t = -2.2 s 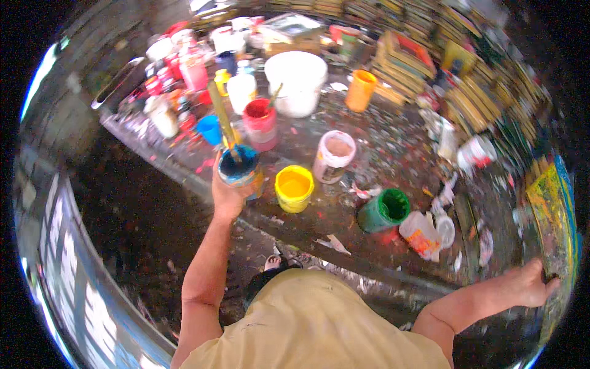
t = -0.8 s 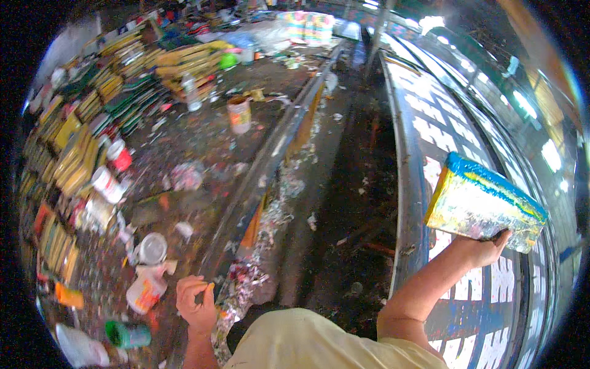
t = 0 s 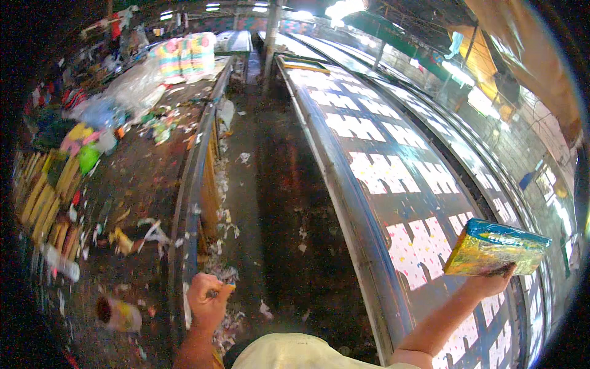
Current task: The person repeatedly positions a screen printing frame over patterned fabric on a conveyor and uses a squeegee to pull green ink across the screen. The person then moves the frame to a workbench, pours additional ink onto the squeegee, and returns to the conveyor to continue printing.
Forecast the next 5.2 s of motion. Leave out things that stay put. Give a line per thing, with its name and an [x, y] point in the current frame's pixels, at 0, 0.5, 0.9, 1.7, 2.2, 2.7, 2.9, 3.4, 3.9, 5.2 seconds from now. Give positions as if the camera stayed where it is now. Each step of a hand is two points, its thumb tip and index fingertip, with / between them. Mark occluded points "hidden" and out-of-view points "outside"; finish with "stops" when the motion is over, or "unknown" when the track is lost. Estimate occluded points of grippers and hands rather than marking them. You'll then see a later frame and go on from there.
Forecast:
wooden squeegee with blue and yellow ink: [496, 249] [418, 121] [337, 83] [311, 64] [311, 52] [308, 49] [303, 48] [289, 61] [286, 62] [281, 78]
left hand: [233, 285]/[218, 290] [222, 163]/[221, 162] [213, 117]/[210, 120] [237, 78]/[237, 77] [242, 70]/[241, 68] [254, 60]/[254, 58] [255, 58]/[256, 56] [268, 57]/[269, 56] [294, 61]/[296, 60] [294, 66]/[294, 66]
right hand: [513, 266]/[512, 253] [430, 129]/[433, 126] [345, 79]/[346, 80] [315, 63]/[318, 61] [313, 51]/[313, 51] [308, 48]/[313, 48] [302, 50]/[305, 49] [289, 62]/[290, 60] [282, 63]/[285, 62] [294, 60]/[299, 65]

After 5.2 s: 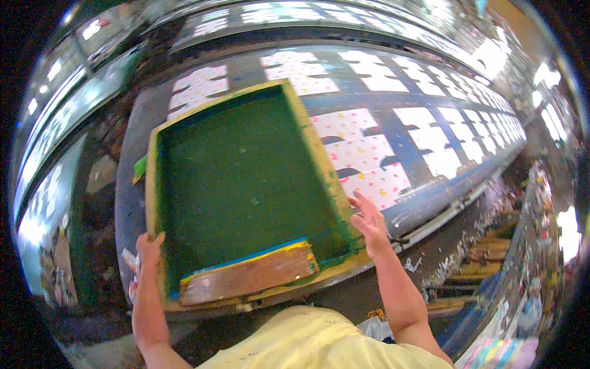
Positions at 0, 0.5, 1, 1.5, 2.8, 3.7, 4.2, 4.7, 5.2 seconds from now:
wooden squeegee with blue and yellow ink: [249, 275] [291, 291] [406, 288] [463, 250] [510, 191] [521, 166] [523, 157] [526, 155] [528, 150]
wooden printing frame with green screen: [249, 194] [322, 201] [419, 216] [471, 200] [509, 172] [519, 155] [521, 151] [525, 150] [525, 145]
left hand: [162, 236]/[153, 237] [177, 206]/[169, 199] [373, 181]/[346, 165] [429, 158]/[418, 154] [491, 139]/[490, 135] [510, 131]/[508, 127] [513, 129]/[512, 127] [518, 131]/[518, 129] [520, 130]/[519, 128]
right hand: [354, 216]/[354, 194] [409, 252]/[417, 228] [484, 294]/[484, 280] [500, 270]/[499, 261] [525, 207]/[524, 210] [531, 182]/[530, 182] [532, 172]/[532, 174] [534, 169]/[533, 171] [534, 162]/[534, 163]

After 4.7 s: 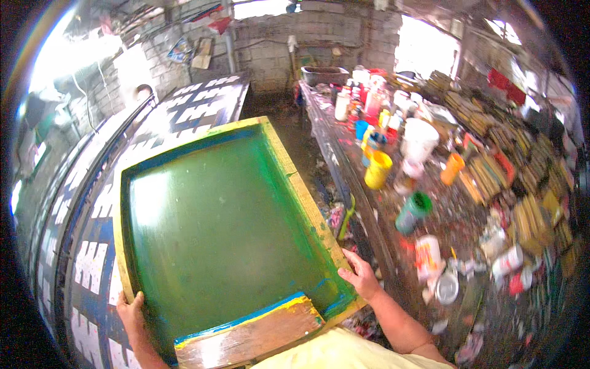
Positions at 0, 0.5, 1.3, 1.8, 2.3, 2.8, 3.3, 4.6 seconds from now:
wooden squeegee with blue and yellow ink: [249, 333] [241, 191] [254, 107] [254, 85] [272, 68] [284, 61] [315, 57] [388, 69]
wooden printing frame with green screen: [230, 240] [231, 141] [246, 90] [249, 72] [276, 55] [294, 51] [328, 50] [401, 65]
left hand: [139, 294]/[133, 287] [165, 187]/[160, 183] [198, 111]/[195, 110] [207, 89]/[204, 90] [238, 60]/[235, 61] [261, 48]/[257, 48] [298, 47]/[295, 46] [388, 65]/[389, 66]
right hand: [337, 271]/[340, 250] [301, 149]/[303, 142] [284, 93]/[285, 92] [278, 68]/[278, 69] [297, 58]/[299, 58] [308, 57]/[310, 58] [339, 57]/[345, 58] [413, 51]/[419, 52]

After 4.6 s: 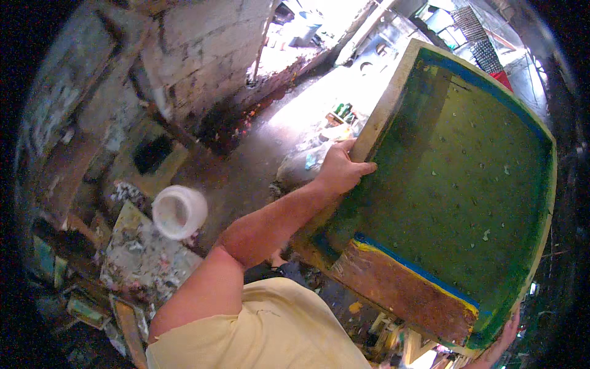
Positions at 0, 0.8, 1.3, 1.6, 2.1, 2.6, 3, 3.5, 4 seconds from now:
wooden squeegee with blue and yellow ink: [406, 291] [422, 235] [413, 238] [418, 242] [404, 275] [351, 209] [328, 180] [358, 183] [329, 191]
wooden printing frame with green screen: [442, 194] [454, 156] [450, 152] [451, 151] [425, 168] [357, 69] [303, 78] [346, 84] [314, 107]
left hand: [373, 166]/[369, 148] [391, 109]/[386, 96] [389, 98]/[380, 83] [394, 97]/[377, 61] [440, 215]/[431, 142] [333, 36]/outside [253, 87]/[199, 17] [303, 92]/[261, 4] [275, 119]/[254, 64]
right hand: [513, 311]/[519, 298] [505, 272]/[512, 263] [479, 265]/[483, 258] [475, 249]/[472, 239] [422, 224]/[415, 215] [391, 231]/[387, 218] [376, 266]/[371, 259] [394, 245]/[389, 237] [398, 271]/[395, 265]

